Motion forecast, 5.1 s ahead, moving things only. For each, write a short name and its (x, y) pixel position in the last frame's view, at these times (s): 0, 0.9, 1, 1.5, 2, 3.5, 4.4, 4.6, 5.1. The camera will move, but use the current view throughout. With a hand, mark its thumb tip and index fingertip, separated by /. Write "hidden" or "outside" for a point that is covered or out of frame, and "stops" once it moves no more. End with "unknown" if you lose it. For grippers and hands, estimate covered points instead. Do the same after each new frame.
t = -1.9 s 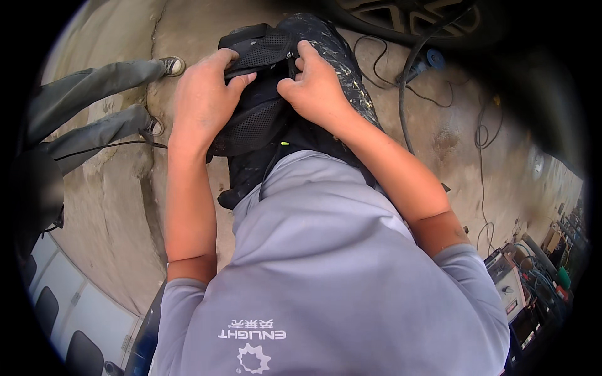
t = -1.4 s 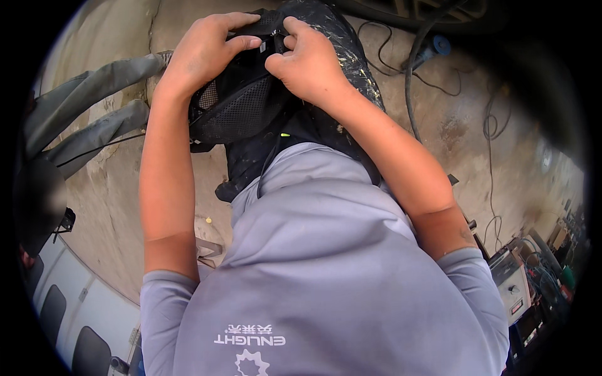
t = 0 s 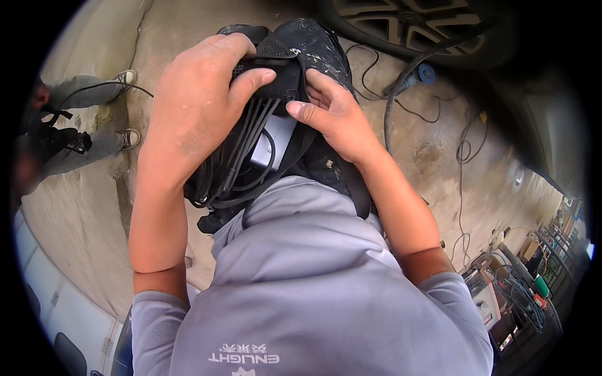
black mesh zip bag: (252, 127) (246, 126) (245, 126) (249, 126) (247, 120) (253, 110) (244, 117) (242, 130) (244, 135)
left hand: (258, 77)/(248, 53) (245, 72)/(248, 59) (246, 75)/(249, 56) (244, 70)/(250, 53) (246, 67)/(245, 54) (257, 74)/(249, 53) (284, 54)/(278, 43) (273, 65)/(272, 59) (238, 119)/(233, 115)
right hand: (294, 106)/(299, 91) (298, 89)/(314, 92) (297, 89)/(315, 95) (293, 89)/(309, 94) (285, 88)/(296, 78) (319, 45)/(319, 42) (269, 46)/(269, 52) (265, 61)/(263, 66) (236, 64)/(246, 63)

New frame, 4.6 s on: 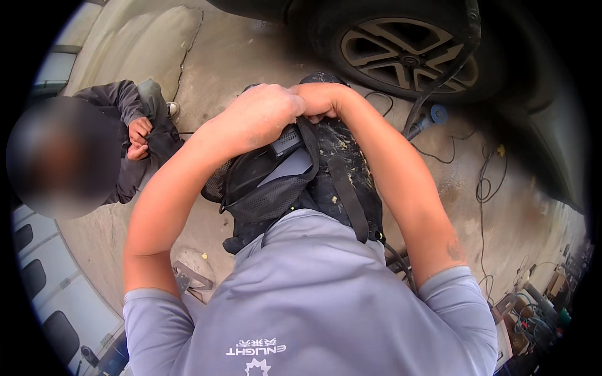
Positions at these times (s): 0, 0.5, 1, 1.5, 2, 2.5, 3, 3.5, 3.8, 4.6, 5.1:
black mesh zip bag: (263, 169) (264, 173) (271, 163) (275, 135) (270, 152) (245, 155) (141, 162) (148, 140) (149, 135) hidden hidden
left hand: (287, 119)/(286, 114) (259, 160)/(254, 156) (291, 102)/(292, 96) (243, 171)/(241, 167) (209, 200)/(204, 198) (237, 207)/(230, 209) (268, 248)/(267, 251) (239, 256)/(250, 242) (214, 279)/(213, 284) (264, 325)/(265, 322) (259, 333)/(275, 325)
right hand: (283, 115)/(283, 118) (260, 116)/(269, 115) (283, 92)/(291, 104) (309, 86)/(302, 76) (305, 87)/(300, 81) (241, 63)/(244, 45) (95, 137)/(96, 122) (103, 118)/(102, 114) (113, 105)/(119, 108) (196, 308)/(190, 303) outside/(226, 373)

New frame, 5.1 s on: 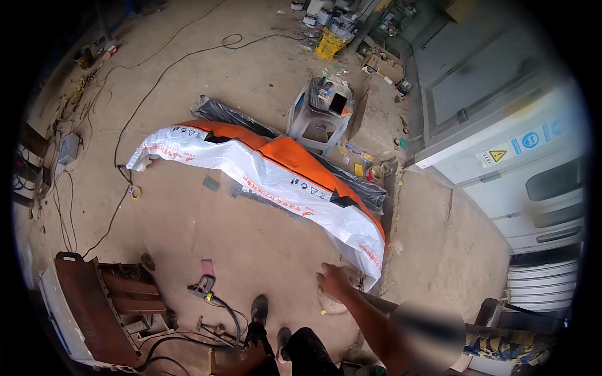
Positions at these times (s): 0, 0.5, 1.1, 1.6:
left hand: (270, 356)/(257, 341) (236, 330)/(225, 330) (274, 350)/(272, 360) (307, 270)/(309, 277)
right hand: (317, 274)/(322, 267) (320, 129)/(330, 128) (324, 118)/(331, 115) (342, 124)/(344, 122)

